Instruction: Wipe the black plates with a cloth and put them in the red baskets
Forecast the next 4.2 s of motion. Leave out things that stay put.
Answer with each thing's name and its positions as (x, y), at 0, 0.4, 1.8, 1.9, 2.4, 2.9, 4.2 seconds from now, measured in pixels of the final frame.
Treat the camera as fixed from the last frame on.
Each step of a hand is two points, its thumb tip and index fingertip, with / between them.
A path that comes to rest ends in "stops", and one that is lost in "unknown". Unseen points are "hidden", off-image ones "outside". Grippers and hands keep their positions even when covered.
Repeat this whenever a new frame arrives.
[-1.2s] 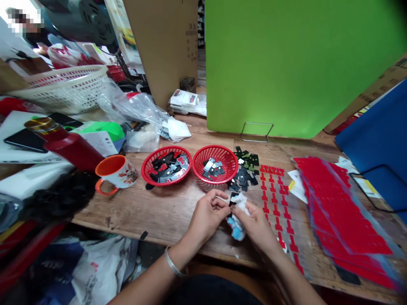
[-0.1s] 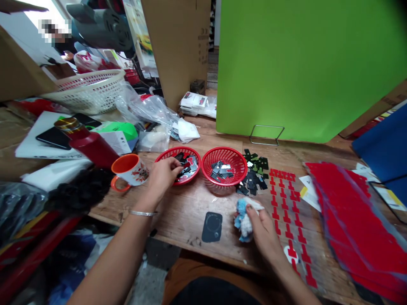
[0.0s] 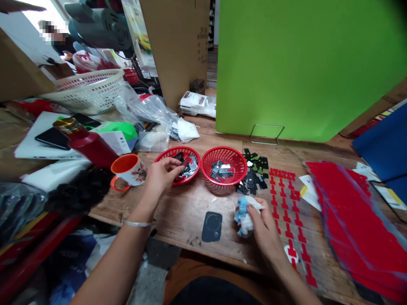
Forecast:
white and blue cloth: (245, 215) (236, 209) (247, 204) (239, 207) (242, 202) (251, 200) (237, 218)
small black plate: hidden hidden hidden (176, 172) (210, 185) (242, 212) hidden
left hand: (188, 170)/(184, 167) (243, 214)/(239, 205) (181, 174)/(182, 174) (176, 178)/(175, 179) (210, 191)/(207, 182) (248, 221)/(242, 211) (181, 171)/(178, 172)
right hand: (249, 205)/(247, 203) (236, 209)/(233, 191) (244, 212)/(249, 199) (242, 215)/(241, 202) (244, 208)/(245, 207) (249, 198)/(251, 187) (242, 208)/(240, 207)

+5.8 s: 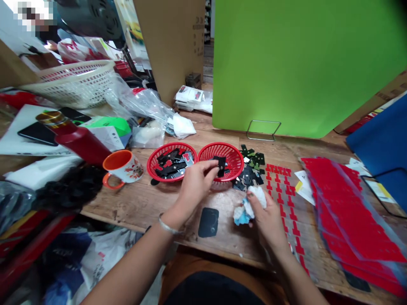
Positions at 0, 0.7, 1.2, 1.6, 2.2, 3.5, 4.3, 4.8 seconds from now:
white and blue cloth: (249, 206) (238, 213) (230, 199) (238, 212) (243, 211) (234, 201) (244, 208) (242, 203)
small black plate: hidden (183, 163) (207, 187) (234, 215) (219, 166) hidden hidden hidden
left hand: (220, 172)/(222, 166) (187, 158)/(182, 153) (230, 196)/(230, 192) (238, 205)/(235, 202) (220, 163)/(219, 159) (241, 206)/(239, 201) (237, 206)/(230, 197) (186, 157)/(186, 156)
right hand: (248, 194)/(247, 195) (237, 202)/(238, 199) (231, 207)/(222, 189) (241, 195)/(239, 190) (250, 192)/(246, 208) (239, 199)/(232, 187) (243, 195)/(241, 203) (247, 194)/(244, 196)

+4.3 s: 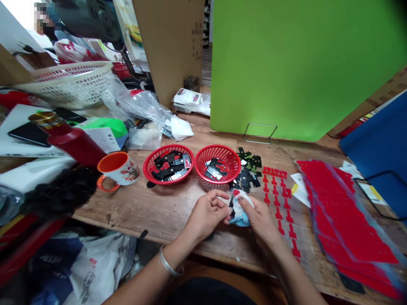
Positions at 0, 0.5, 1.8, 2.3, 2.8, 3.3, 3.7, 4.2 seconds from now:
white and blue cloth: (241, 210) (240, 205) (246, 215) (253, 225) (244, 225) (222, 186) (225, 178) (233, 199)
small black plate: hidden hidden (241, 212) (231, 190) hidden hidden hidden hidden
small black plate: hidden hidden hidden hidden hidden (205, 179) (218, 189) (231, 185)
left hand: (235, 208)/(228, 199) (184, 159)/(183, 158) (245, 223)/(236, 213) (230, 196)/(226, 191) (189, 159)/(188, 161) (204, 174)/(201, 172) (219, 181)/(218, 182) (230, 180)/(229, 180)
right hand: (240, 197)/(238, 205) (245, 196)/(241, 198) (250, 200)/(243, 195) (249, 213)/(251, 222) (244, 212)/(244, 222) (225, 190)/(219, 175) (223, 175)/(220, 169) (230, 190)/(231, 197)

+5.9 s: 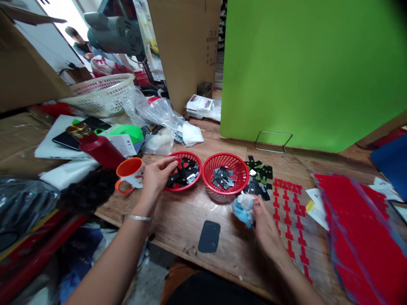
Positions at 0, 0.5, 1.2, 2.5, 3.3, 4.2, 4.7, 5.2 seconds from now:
white and blue cloth: (245, 209) (247, 207) (249, 210) (241, 203) (249, 208) (246, 208) (241, 202) (245, 215)
small black plate: (179, 164) (197, 167) (230, 174) hidden hidden hidden hidden hidden
small black plate: hidden hidden hidden hidden hidden (183, 159) (208, 174) (241, 196)
left hand: (182, 163)/(179, 158) (245, 200)/(243, 197) (231, 171)/(230, 168) (246, 204)/(245, 198) (234, 179)/(232, 174) (186, 163)/(182, 160) (244, 205)/(241, 201) (244, 204)/(240, 200)
right hand: (253, 202)/(244, 200) (243, 203)/(239, 196) (249, 200)/(246, 212) (244, 204)/(239, 190) (244, 202)/(244, 208) (243, 204)/(242, 202) (243, 208)/(236, 191) (246, 203)/(238, 201)

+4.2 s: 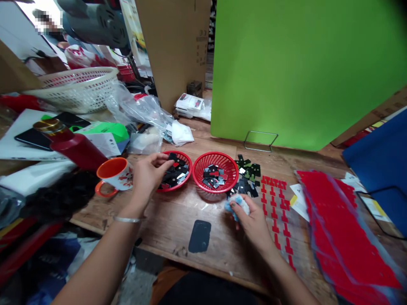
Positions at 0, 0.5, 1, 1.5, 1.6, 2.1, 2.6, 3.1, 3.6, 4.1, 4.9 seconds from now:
white and blue cloth: (237, 206) (231, 200) (236, 212) (235, 212) (235, 211) (233, 212) (236, 211) (226, 197) (241, 204) (235, 218) (233, 217)
small black plate: (173, 158) (199, 174) (232, 194) hidden hidden hidden hidden hidden hidden hidden hidden
small black plate: hidden hidden hidden hidden hidden hidden (173, 165) (197, 184) (233, 214) (227, 195) hidden
left hand: (176, 163)/(172, 160) (234, 203)/(231, 199) (235, 202)/(230, 198) (195, 161)/(197, 159) (178, 161)/(184, 160) (179, 164)/(181, 164) (176, 165)/(175, 163) (224, 192)/(222, 188) (235, 207)/(233, 206) (229, 193)/(224, 192) (165, 164)/(163, 163)
right hand: (233, 202)/(232, 200) (233, 205)/(227, 189) (236, 200)/(229, 199) (234, 203)/(231, 210) (234, 203)/(230, 209) (231, 204)/(228, 209) (235, 203)/(236, 198) (229, 202)/(226, 184) (238, 195)/(243, 184) (231, 207)/(235, 219) (232, 206)/(230, 204)

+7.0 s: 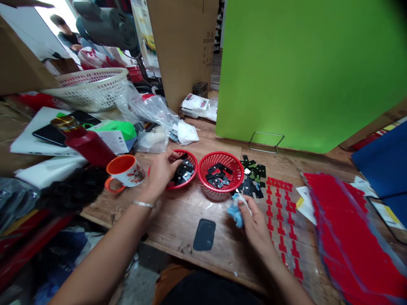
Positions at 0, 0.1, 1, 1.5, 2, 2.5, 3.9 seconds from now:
white and blue cloth: (237, 210) (240, 206) (244, 208) (246, 209) (239, 211) (232, 203) (232, 210)
small black plate: (182, 158) (194, 162) (236, 204) hidden hidden hidden hidden
left hand: (185, 162)/(181, 160) (197, 169)/(192, 164) (242, 210)/(235, 207) (201, 163)/(200, 161) (175, 160)/(172, 159) (235, 204)/(233, 200) (184, 167)/(186, 164)
right hand: (241, 202)/(235, 201) (247, 200)/(241, 191) unknown

